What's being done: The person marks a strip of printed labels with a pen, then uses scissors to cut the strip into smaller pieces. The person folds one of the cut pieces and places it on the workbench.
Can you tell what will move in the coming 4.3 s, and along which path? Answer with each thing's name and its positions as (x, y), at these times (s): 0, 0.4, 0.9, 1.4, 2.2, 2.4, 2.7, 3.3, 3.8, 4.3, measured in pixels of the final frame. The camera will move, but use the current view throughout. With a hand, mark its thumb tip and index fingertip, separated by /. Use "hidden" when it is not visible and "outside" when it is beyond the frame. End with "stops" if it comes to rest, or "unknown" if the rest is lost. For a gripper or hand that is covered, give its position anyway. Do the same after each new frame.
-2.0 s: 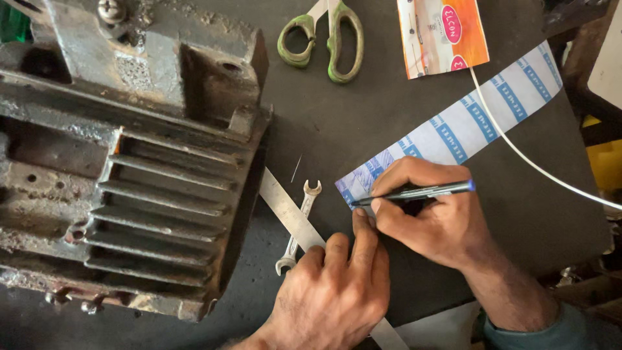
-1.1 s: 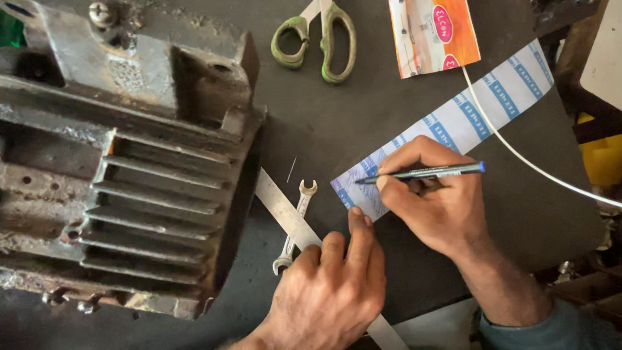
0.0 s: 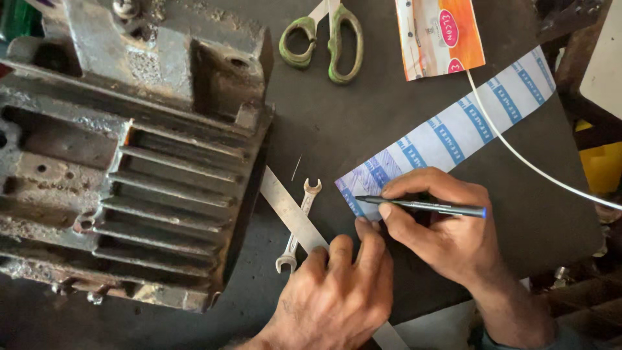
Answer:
black pen with blue end: (422, 206) (415, 204) (410, 200) (418, 199) (416, 199) (421, 188) (422, 196) (427, 187) (428, 182) (419, 200)
right hand: (385, 207)/(389, 195) (377, 208)/(386, 196) (375, 208)/(382, 197) (383, 204)/(389, 196) (381, 203)/(386, 195) (385, 189)/(391, 186) (385, 200)/(391, 193) (391, 189)/(398, 184) (393, 183)/(401, 183) (381, 206)/(388, 198)

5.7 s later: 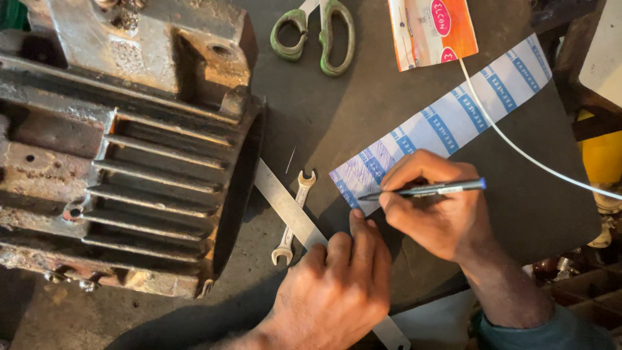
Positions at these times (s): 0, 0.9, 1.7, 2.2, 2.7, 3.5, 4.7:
black pen with blue end: (422, 191) (428, 194) (428, 203) (422, 216) (426, 211) (432, 226) (429, 216)
left hand: (365, 258)/(360, 224) (369, 257)/(362, 224) (371, 265)/(364, 228) (371, 265)/(363, 232) (369, 269)/(363, 230) (371, 267)/(367, 226) (372, 271)/(361, 239)
right hand: (384, 198)/(391, 190) (391, 195)/(400, 186) (390, 202)/(397, 190) (387, 214)/(394, 204) (390, 209)/(398, 199) (394, 218)/(401, 209) (391, 209)/(403, 198)

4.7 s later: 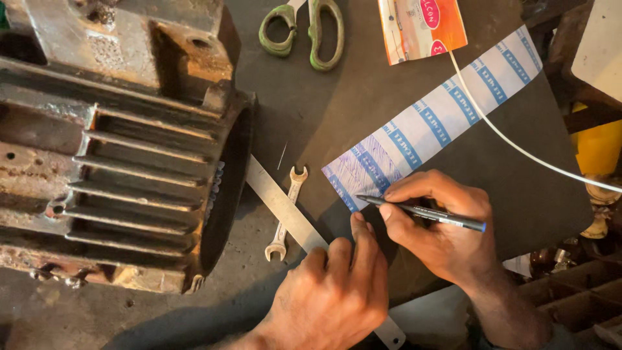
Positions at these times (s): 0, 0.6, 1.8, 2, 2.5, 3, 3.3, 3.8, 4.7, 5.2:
black pen with blue end: (422, 212) (424, 215) (417, 220) (427, 208) (419, 225) (417, 226) (424, 210) (419, 225) (423, 213) (425, 222)
left hand: (367, 269)/(355, 236) (364, 268)/(358, 230) (361, 270)/(357, 232) (362, 266)/(357, 229) (365, 270)/(359, 233) (336, 232)/(330, 210) (329, 231)/(324, 213) (327, 231)/(318, 229) (327, 233)/(319, 224) (327, 233)/(321, 218)
right hand: (384, 206)/(395, 195) (387, 210)/(395, 201) (382, 215)/(393, 207) (390, 199)/(401, 191) (381, 219)/(392, 213) (377, 223)/(388, 216) (388, 201)/(397, 195) (381, 219)/(391, 216) (387, 204)/(395, 199) (386, 216)/(396, 214)

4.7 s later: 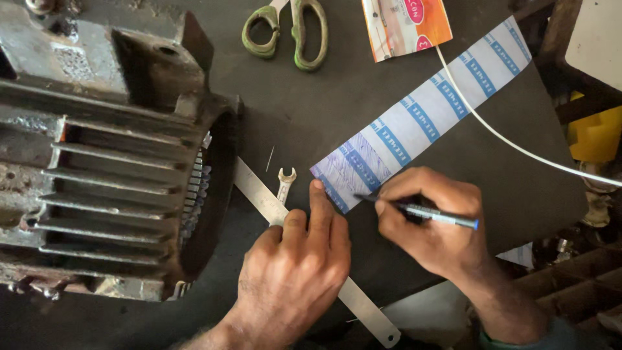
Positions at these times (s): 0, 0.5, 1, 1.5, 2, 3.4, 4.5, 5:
black pen with blue end: (417, 210) (419, 219) (419, 221) (425, 222) (425, 215) (423, 221) (426, 214) (437, 209)
right hand: (380, 202)/(388, 197) (379, 214)/(390, 212) (378, 217)/(387, 213) (382, 213)/(391, 211) (387, 206)/(396, 201) (383, 214)/(393, 212) (391, 205)/(397, 204) (398, 198)/(406, 194)

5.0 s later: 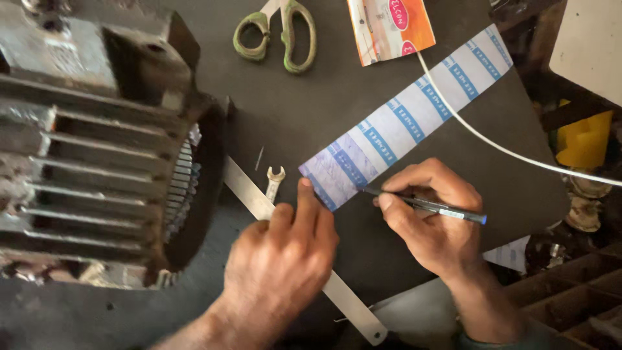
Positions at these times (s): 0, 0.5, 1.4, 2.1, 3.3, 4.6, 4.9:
black pen with blue end: (425, 205) (421, 336) outside hidden (432, 308) hidden hidden
wooden drawer with metal handle: hidden (315, 346) (315, 346) (315, 346) (336, 311) (349, 327) (344, 320)
left hand: (316, 223)/(306, 216) (323, 257)/(312, 225) (337, 285)/(342, 258) outside/(376, 323) (371, 329)/(367, 306) (389, 347)/(383, 324) (384, 340)/(379, 320)
right hand: (387, 195)/(395, 191) (389, 323)/(397, 304) outside/(367, 343) outside (442, 318)/(439, 293) (379, 324)/(372, 281) (375, 345)/(371, 304)

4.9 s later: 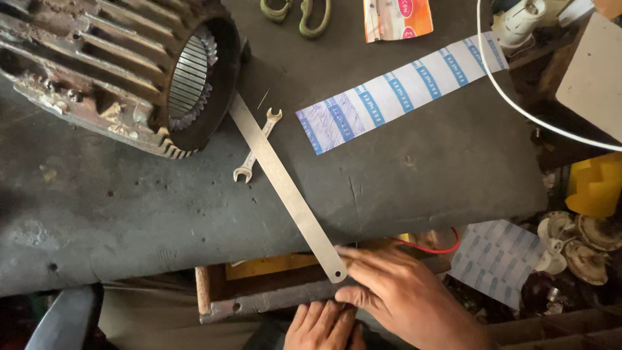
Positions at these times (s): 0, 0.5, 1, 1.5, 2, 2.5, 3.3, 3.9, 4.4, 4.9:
blue and white label strip: (403, 93) (403, 93) (403, 93) (403, 101) (424, 91) (419, 79) (389, 137) (389, 152) (385, 155) (383, 152)
green-handled scissors: (297, 9) (297, 9) (316, 10) (427, 96) (414, 30) outside (346, 283) (321, 274) stops
wooden drawer with metal handle: (316, 291) (308, 272) (308, 266) stops
left hand: (354, 326)/(352, 303) (342, 304)/(342, 291) (340, 312)/(342, 307) (342, 139)/(294, 95) (331, 109)/(284, 62) (327, 73)/(315, 63) (280, 170)/(278, 150) (285, 187)/(288, 186) stops
right hand: (335, 292)/(339, 260) (304, 29)/(313, 28) (301, 12)/outside (421, 141)/(429, 97) (383, 70)/(391, 30) (397, 77)/(410, 38) (338, 319)/(335, 309) (321, 322)/(331, 329) (321, 319)/(330, 323) (320, 319)/(331, 323)

